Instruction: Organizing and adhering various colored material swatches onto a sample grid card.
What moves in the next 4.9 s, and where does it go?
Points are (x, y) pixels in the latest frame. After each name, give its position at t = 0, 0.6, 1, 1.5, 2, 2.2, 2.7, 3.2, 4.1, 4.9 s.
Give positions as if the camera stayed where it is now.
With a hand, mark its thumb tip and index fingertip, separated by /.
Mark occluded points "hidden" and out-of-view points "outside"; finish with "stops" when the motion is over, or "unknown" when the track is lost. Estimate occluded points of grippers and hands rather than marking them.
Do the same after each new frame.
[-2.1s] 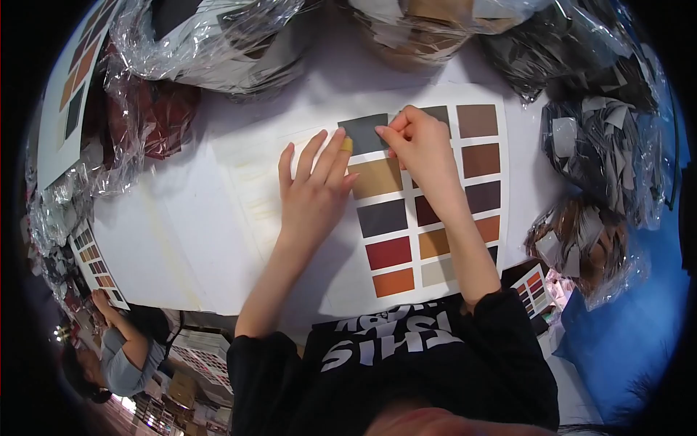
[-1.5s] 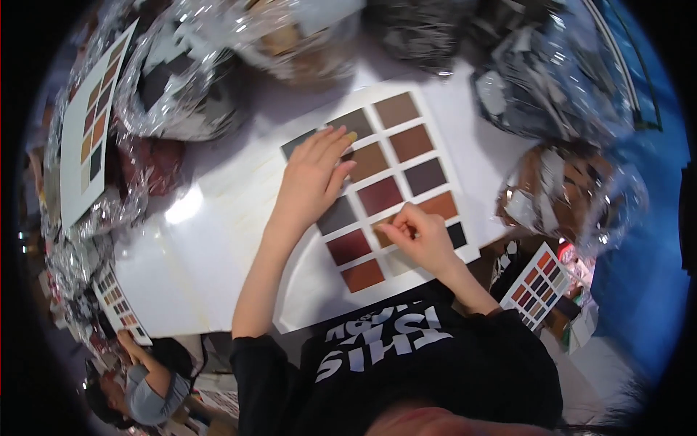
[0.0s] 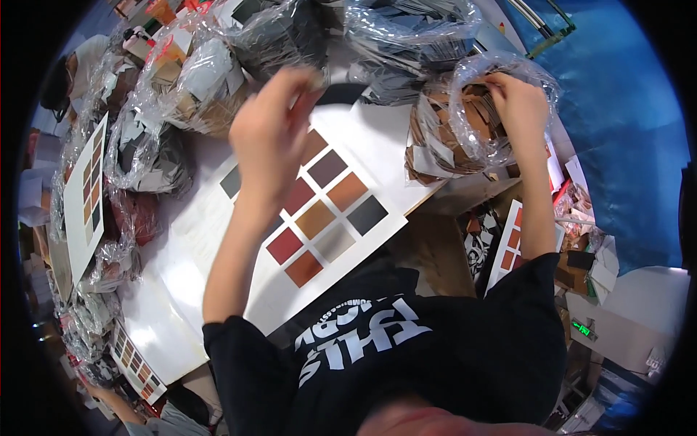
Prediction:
caramel brown swatch: hidden (245, 139) (241, 214) (241, 214) (251, 227) (259, 228) (263, 230) (157, 331) stops
dark blue swatch: (340, 94) (271, 275) (273, 265) (280, 272) (281, 274) (279, 271) (281, 268) (264, 251) (243, 210) (146, 317)
left hand: (314, 92)/(313, 82) (241, 285)/(236, 280) (230, 276)/(227, 270) (225, 265)/(224, 265) (223, 266)/(221, 266) (226, 262)/(225, 263) (233, 259)/(231, 260) (212, 249)/(211, 243) (222, 235)/(214, 221) (241, 216)/(226, 192)
right hand: (492, 83)/(489, 79) (417, 120)/(418, 101) (239, 201)/(241, 199) (240, 202)/(241, 199) (245, 215)/(249, 215) (244, 215)/(249, 216) (239, 217)/(248, 218) (235, 240)/(229, 230) (224, 196)/(231, 196) (357, 175)/(362, 157)

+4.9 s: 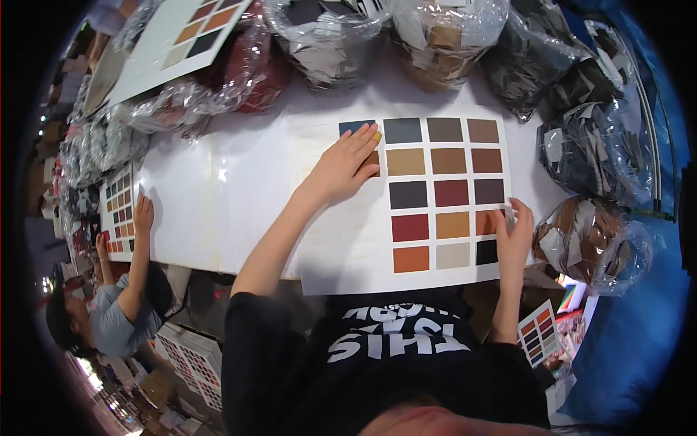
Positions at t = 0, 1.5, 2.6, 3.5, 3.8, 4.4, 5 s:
white swatch grid card: (401, 198) (213, 224) (213, 224) (213, 224) (213, 224) (213, 224) (201, 222)
white swatch grid card: (180, 38) (180, 38) (164, 24) (417, 205) (413, 196) (409, 185) (414, 178)
left hand: (378, 165)/(376, 132) (356, 248)/(348, 234) (359, 254)/(361, 240) (292, 245)/(298, 216) (307, 240)/(306, 219) (308, 237)/(295, 213) (287, 231)/(271, 212)
right hand: (501, 213)/(513, 202) (303, 141)/(297, 123) (176, 40)/(175, 20) (518, 290)/(516, 260) (508, 276)/(514, 248) (508, 265)/(516, 235) (521, 258)/(524, 237)

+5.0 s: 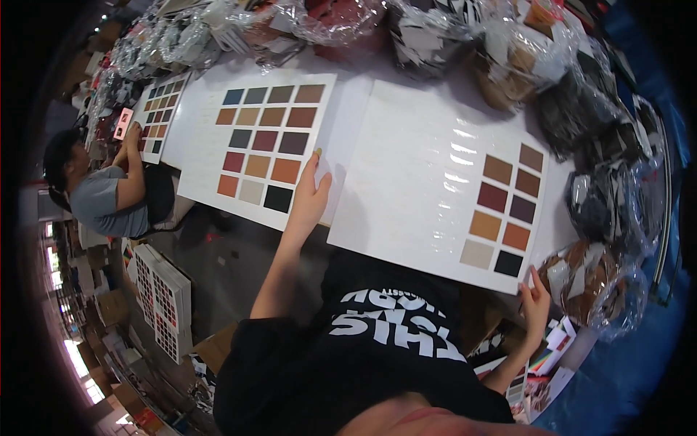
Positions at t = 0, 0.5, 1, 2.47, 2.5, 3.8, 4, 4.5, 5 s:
dark red swatch: hidden hidden hidden (463, 203) (464, 211) (451, 212) stops
burnt orange swatch: hidden hidden hidden (400, 227) (403, 231) (437, 236) (437, 244) (437, 250) (443, 242)
left hand: (326, 175)/(316, 155) (249, 6)/outside (267, 11)/(258, 7) (379, 224)/(381, 222) (381, 229)/(382, 226) (415, 231)/(433, 213) (415, 237)/(428, 224) (408, 247)/(416, 240) (405, 258)/(419, 243)
right hand: (524, 286)/(532, 267) (474, 192)/(468, 178) (387, 53)/(376, 37) (478, 202)/(480, 206) (477, 218)/(481, 223) (467, 218)/(477, 230) (448, 251)/(450, 244) (444, 258)/(448, 261) (453, 250)/(453, 254)

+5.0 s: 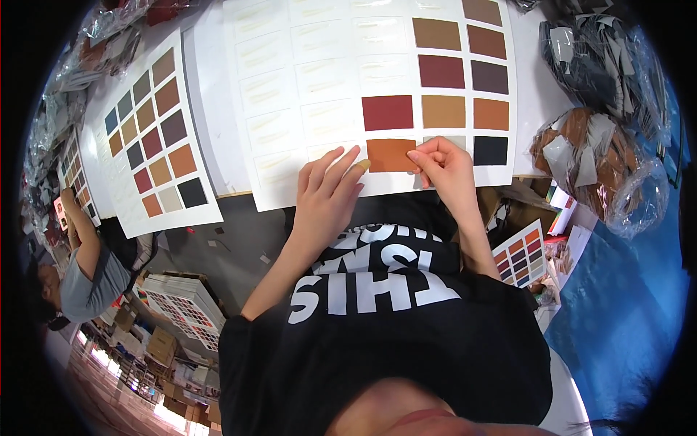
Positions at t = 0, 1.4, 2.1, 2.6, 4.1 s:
left hand: (355, 186)/(363, 163) (373, 157)/(375, 123) unknown
right hand: (412, 153)/(414, 157) (402, 142)/(400, 119) (400, 92)/(393, 72) unknown

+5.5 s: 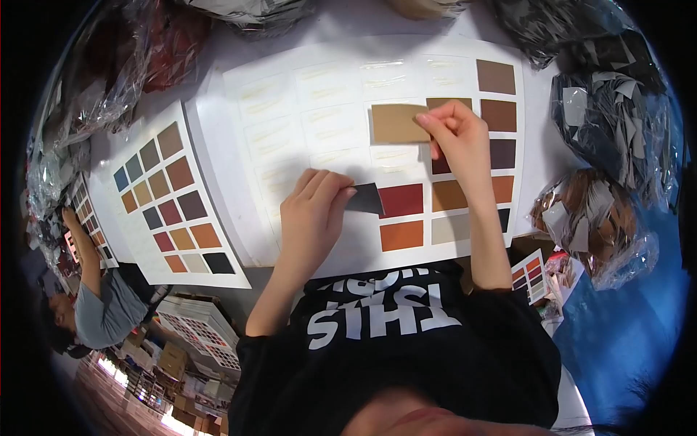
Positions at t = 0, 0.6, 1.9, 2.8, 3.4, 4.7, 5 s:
charcoal swatch: (363, 198) (377, 171) (399, 161) stops
dark olive-gray swatch: hidden hidden hidden hidden hidden (630, 237) (558, 203)
left hand: (348, 189)/(343, 186) (366, 160)/(361, 162) (370, 198)/(375, 171) unknown
right hand: (422, 118)/(428, 126) (409, 112)/(418, 121) (414, 155)/(422, 164) (597, 268)/(602, 266) unknown

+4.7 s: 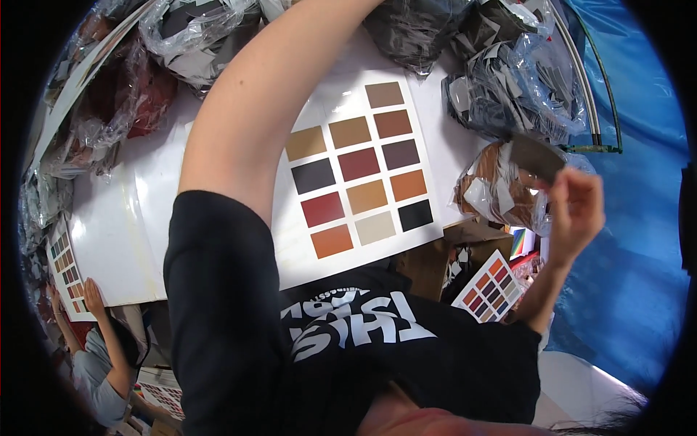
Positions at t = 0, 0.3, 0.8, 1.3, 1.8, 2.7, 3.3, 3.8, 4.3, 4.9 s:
dark olive-gray swatch: (538, 157) (452, 163) (381, 120) (343, 106) (341, 102) (338, 93) (338, 93) (338, 93) (338, 93) hidden
slate gray swatch: hidden hidden (297, 155) (337, 137) (341, 137) (294, 125) (295, 108) stops
left hand: outside outside (288, 156)/(286, 154) (332, 145)/(330, 142) (336, 143)/(330, 141) (278, 136)/(280, 136) (275, 152)/(277, 124) (284, 157)/(285, 128) (322, 153)/(318, 117) (502, 83)/(519, 75)
right hand: (557, 173)/(561, 171) (478, 173)/(481, 166) (402, 118)/(400, 118) (365, 104)/(366, 109) (362, 106)/(364, 112) (318, 136)/(318, 133) (319, 110)/(322, 115) (317, 112)/(319, 117) (334, 121)/(344, 123) (426, 201)/(430, 199)

